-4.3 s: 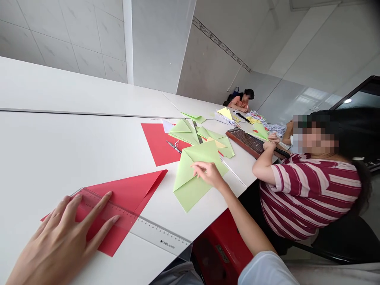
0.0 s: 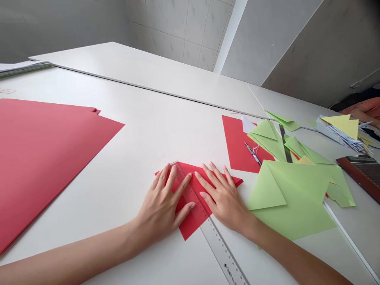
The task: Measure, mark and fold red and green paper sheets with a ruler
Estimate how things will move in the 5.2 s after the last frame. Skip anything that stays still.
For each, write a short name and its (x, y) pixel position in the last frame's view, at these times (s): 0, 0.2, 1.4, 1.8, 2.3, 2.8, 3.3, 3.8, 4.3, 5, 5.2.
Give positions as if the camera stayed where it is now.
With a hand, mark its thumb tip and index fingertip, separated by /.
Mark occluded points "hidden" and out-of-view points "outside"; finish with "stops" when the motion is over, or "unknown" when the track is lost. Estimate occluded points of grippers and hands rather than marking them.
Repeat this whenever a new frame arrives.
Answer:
right hand: (204, 192)/(194, 173) (204, 191)/(194, 174) (206, 190)/(197, 172) (235, 190)/(230, 187) (221, 188)/(235, 200) (222, 188)/(234, 200) (222, 188)/(233, 201) (219, 190)/(228, 202) (218, 189)/(226, 203) (218, 189)/(226, 202) (223, 191)/(229, 205)

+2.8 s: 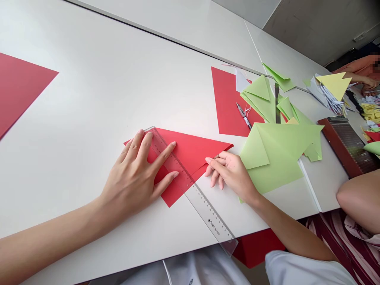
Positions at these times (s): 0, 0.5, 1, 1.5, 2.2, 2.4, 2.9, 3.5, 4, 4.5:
folded red paper sheet: (179, 159) (179, 159) (176, 161) (177, 161) (177, 162) (176, 159) (175, 161) (175, 165) stops
right hand: (204, 156)/(217, 167) (205, 156)/(216, 168) (202, 158)/(211, 169) (201, 158)/(209, 170) (201, 157)/(209, 169) (206, 159)/(212, 172) (186, 148)/(170, 133) (179, 141)/(152, 131) (179, 143)/(161, 131) (195, 163)/(175, 144)

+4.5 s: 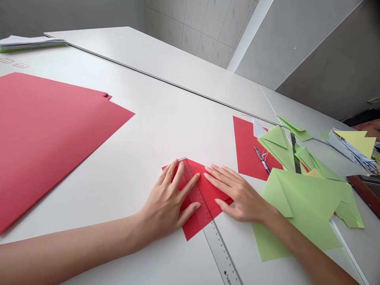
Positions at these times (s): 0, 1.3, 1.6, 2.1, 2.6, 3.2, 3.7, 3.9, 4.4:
right hand: (219, 195)/(204, 173) (228, 189)/(207, 184) (228, 188)/(208, 183) (229, 187)/(208, 183) (229, 187)/(207, 182) (228, 193)/(208, 184) (198, 176)/(193, 161) (190, 173)/(186, 159) (191, 170)/(187, 157)

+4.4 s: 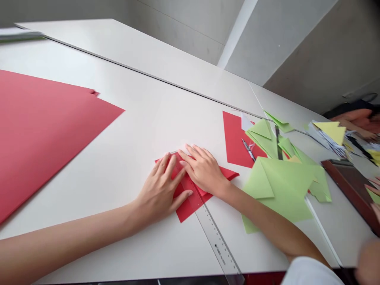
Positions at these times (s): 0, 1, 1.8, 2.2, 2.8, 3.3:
folded red paper sheet: (192, 180) (193, 177) (193, 177) (193, 175) (197, 169) (215, 195)
clear plastic ruler: (200, 208) (200, 208) (200, 208) (202, 204) (135, 198) (125, 204)
left hand: (190, 191)/(185, 168) (188, 185)/(189, 161) (190, 185)/(190, 160) (190, 184)/(189, 159) (153, 152)/(165, 138) (241, 160)/(218, 169)
right hand: (181, 162)/(178, 151) (229, 176)/(226, 161) (210, 185)/(217, 163) (235, 170)/(231, 162) (245, 163)/(240, 161) (267, 157)/(262, 149)

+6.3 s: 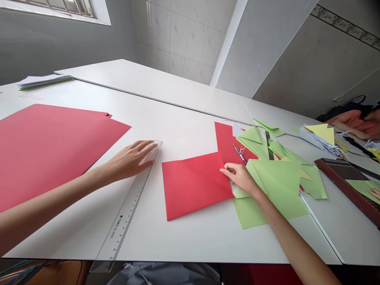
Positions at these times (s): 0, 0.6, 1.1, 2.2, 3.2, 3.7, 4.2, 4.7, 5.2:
folded red paper sheet: (196, 184) (194, 179) (190, 173) (196, 173) (191, 176) stops
clear plastic ruler: (135, 195) (128, 215) (134, 234) (192, 196) (190, 198) stops
left hand: (158, 160)/(157, 146) (110, 266)/(127, 197) (119, 246)/(146, 232) (191, 180)/(183, 156) (187, 179)/(183, 156) stops
right hand: (220, 169)/(229, 177) (219, 174)/(226, 181) (214, 172)/(218, 177) (216, 161)/(223, 171) (214, 175)/(198, 166) stops

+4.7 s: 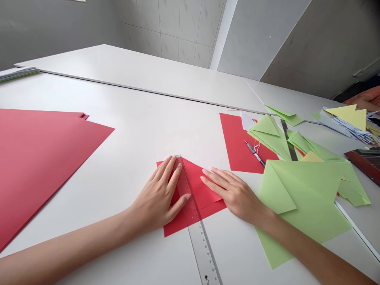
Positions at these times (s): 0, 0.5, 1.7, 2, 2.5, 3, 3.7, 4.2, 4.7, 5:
right hand: (227, 187)/(201, 178) (227, 187)/(201, 177) (222, 191)/(199, 175) (214, 187)/(189, 174) (209, 189)/(189, 178) (211, 189)/(189, 177) (214, 189)/(190, 178) (213, 190)/(189, 178) (195, 213)/(191, 176) (200, 206)/(193, 177)

